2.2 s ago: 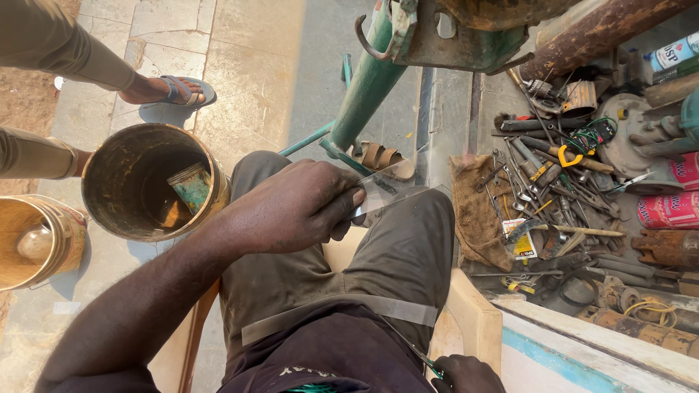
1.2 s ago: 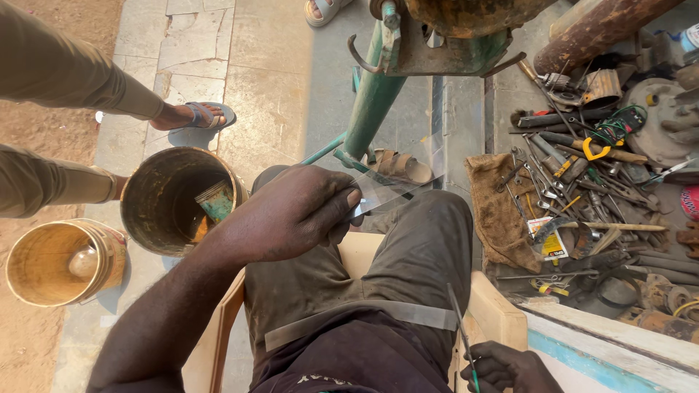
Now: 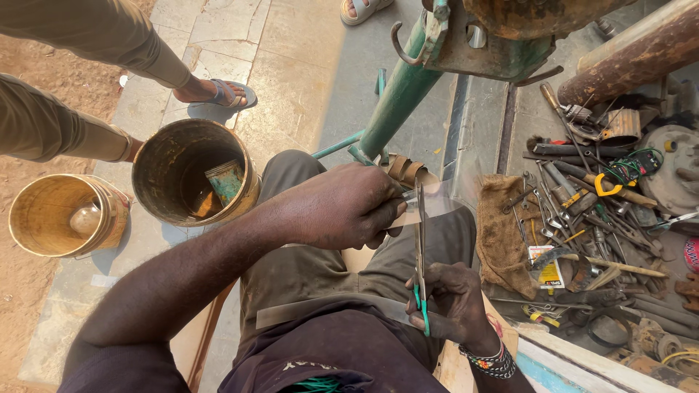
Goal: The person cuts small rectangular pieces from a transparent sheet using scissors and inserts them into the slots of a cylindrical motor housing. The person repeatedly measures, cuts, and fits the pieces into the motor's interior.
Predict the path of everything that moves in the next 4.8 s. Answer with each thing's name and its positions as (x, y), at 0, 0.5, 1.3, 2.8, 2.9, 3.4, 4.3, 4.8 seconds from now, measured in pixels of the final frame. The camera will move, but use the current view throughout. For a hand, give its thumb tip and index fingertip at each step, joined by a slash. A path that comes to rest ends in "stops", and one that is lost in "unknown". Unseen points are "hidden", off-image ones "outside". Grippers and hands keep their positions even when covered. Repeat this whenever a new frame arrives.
green-handled scissors: (421, 262) (421, 269) (455, 324) (442, 354) stops
transparent plastic sheet: (426, 205) (410, 205) (414, 209) (398, 222) (399, 217) (403, 218) (404, 219) (398, 223)
left hand: (405, 208)/(376, 231) (396, 219)/(386, 231) (405, 217)/(394, 232) (403, 223)/(398, 167) (403, 224)/(408, 179) (404, 218)/(405, 218) (416, 215)/(413, 218) (415, 235)/(417, 219)
right hand: (411, 318)/(410, 289) (413, 324)/(412, 296) (443, 353)/(443, 334) (400, 241)/(392, 233) (400, 243)/(389, 230) (421, 221)/(424, 210) (429, 228)/(437, 218) (428, 231)/(426, 223)

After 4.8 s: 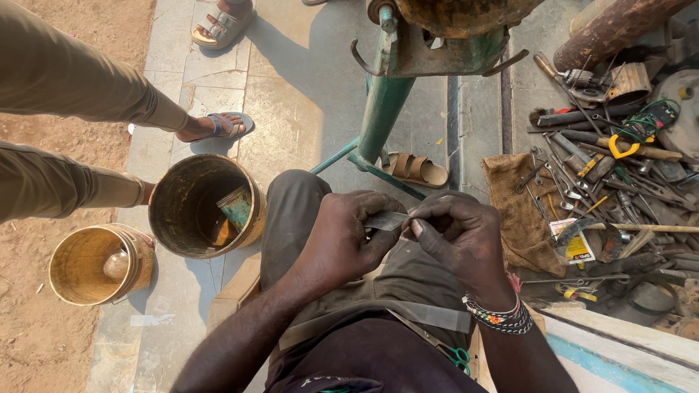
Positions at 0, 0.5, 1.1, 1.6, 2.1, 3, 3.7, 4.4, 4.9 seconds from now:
transparent plastic sheet: (384, 222) (371, 211) (372, 224) (404, 243) (376, 234) (349, 212) (368, 206) (376, 212) (366, 209)
small folded transparent plastic piece: hidden (424, 213) (407, 217) (407, 221) (407, 225) hidden (402, 204) (401, 219) (414, 207)
left hand: (401, 230)/(401, 215) (398, 213)/(397, 207) (395, 221)/(395, 205) (395, 248)/(407, 214) (390, 237)/(393, 211) (368, 208)/(371, 187) (394, 209)/(394, 197) (394, 217)/(393, 201) (395, 206)/(393, 197)
right hand: (416, 225)/(413, 217) (440, 228)/(440, 212) (415, 221)/(421, 204) (423, 235)/(428, 226) (417, 229)/(418, 222) (464, 219)/(471, 213) (410, 209)/(411, 196) (410, 215)/(409, 203) (415, 215)/(419, 204)

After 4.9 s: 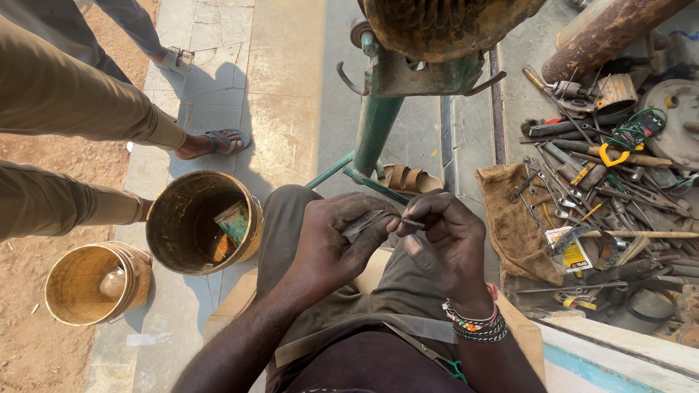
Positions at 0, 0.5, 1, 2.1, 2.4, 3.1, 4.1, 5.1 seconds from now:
transparent plastic sheet: (366, 225) (372, 231) (395, 243) (377, 234) (371, 232) (384, 233) outside outside
small folded transparent plastic piece: (412, 223) hidden hidden (402, 223) (409, 226) (407, 243) hidden hidden
left hand: (393, 222)/(391, 213) (386, 223)/(393, 204) (387, 246)/(398, 215) (394, 242)/(394, 216) (389, 234)/(380, 210) (379, 237)/(416, 222) (453, 14)/outside (478, 39)/outside
right hand: (414, 231)/(417, 219) (413, 220)/(420, 206) (410, 233)/(417, 223) (406, 220)/(412, 215) (426, 226)/(434, 225) (408, 254)/(420, 211) (467, 26)/outside (491, 63)/(500, 30)

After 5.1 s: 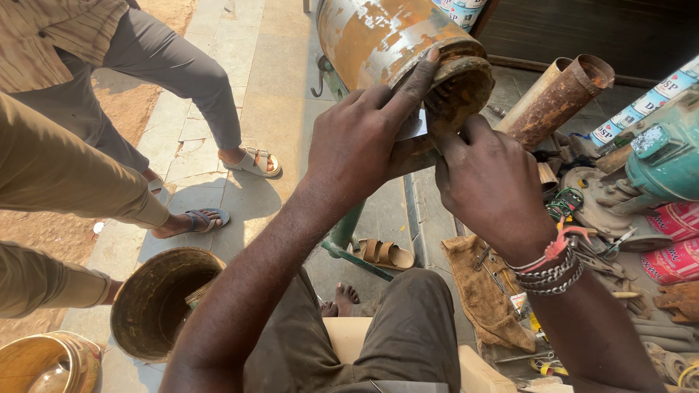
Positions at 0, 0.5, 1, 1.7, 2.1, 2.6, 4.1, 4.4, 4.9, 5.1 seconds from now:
transparent plastic sheet: (413, 123) (414, 126) (404, 123) (403, 122) (390, 210) (378, 289) (406, 333) (361, 322) (344, 279) (346, 254)
left hand: (431, 147)/(433, 58) (423, 142)/(439, 56) (412, 141)/(430, 57) (414, 144)/(431, 54) (388, 142)/(383, 76) (382, 292)/(380, 292) (397, 374)/(411, 356) (371, 339)/(373, 317) (356, 303)/(356, 265) (366, 289)/(359, 235)
right hand: (443, 161)/(446, 140) (449, 158)/(456, 147) (439, 183)/(439, 148) (431, 189)/(437, 133) (432, 194)/(447, 127) (393, 281)/(394, 273) (440, 325)/(435, 316) unknown

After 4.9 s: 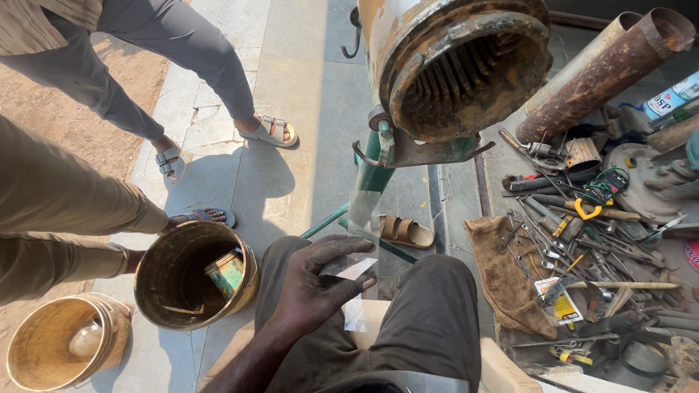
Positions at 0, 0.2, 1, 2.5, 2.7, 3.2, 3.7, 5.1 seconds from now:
green-handled scissors: hidden (490, 383) (409, 320) (425, 325) (436, 312) (446, 300) (455, 288) (522, 216)
transparent plastic sheet: (358, 260) (362, 237) (376, 208) (420, 239) (429, 257) (436, 271) (435, 286) (435, 288)
left hand: (370, 285)/(371, 246) (382, 274)/(377, 218) (391, 266)/(379, 176) (421, 317)/(420, 221) (432, 334)/(431, 235) (428, 352)/(443, 254) (425, 364)/(441, 269) (368, 273)/(389, 266)

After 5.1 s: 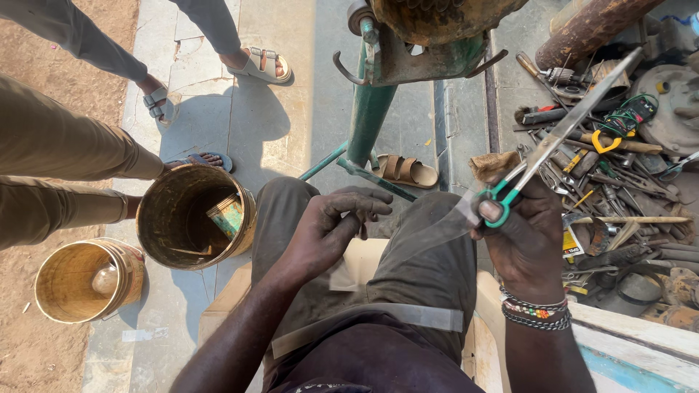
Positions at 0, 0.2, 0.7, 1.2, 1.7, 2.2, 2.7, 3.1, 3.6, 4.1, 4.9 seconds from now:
green-handled scissors: (543, 151) (510, 150) (494, 190) (410, 285) (409, 272) (412, 268) (418, 260) (427, 243) (436, 238) (450, 227) (423, 352)
transparent plastic sheet: (437, 231) (426, 232) (359, 174) (378, 142) (385, 149) (395, 142) (407, 157) (419, 179) (434, 194) (439, 213) (396, 175)
left hand: (365, 216)/(388, 209) (407, 253)/(415, 210) (381, 225)/(388, 175) (387, 210)/(385, 130) (395, 212)/(390, 130) (402, 220)/(398, 136) (409, 239)/(413, 148) (416, 254)/(425, 163) (425, 273)/(439, 183) (424, 294)/(443, 207) (387, 224)/(402, 197)
right hand: (490, 205)/(495, 182) (456, 203)/(465, 181) (445, 250)/(454, 220) (407, 347)/(396, 308) (399, 332)/(395, 299) (398, 325)/(397, 296) (399, 315)/(401, 285) (402, 307)/(407, 280) (408, 299)/(414, 276) (421, 293)/(424, 258) (458, 369)/(445, 351)

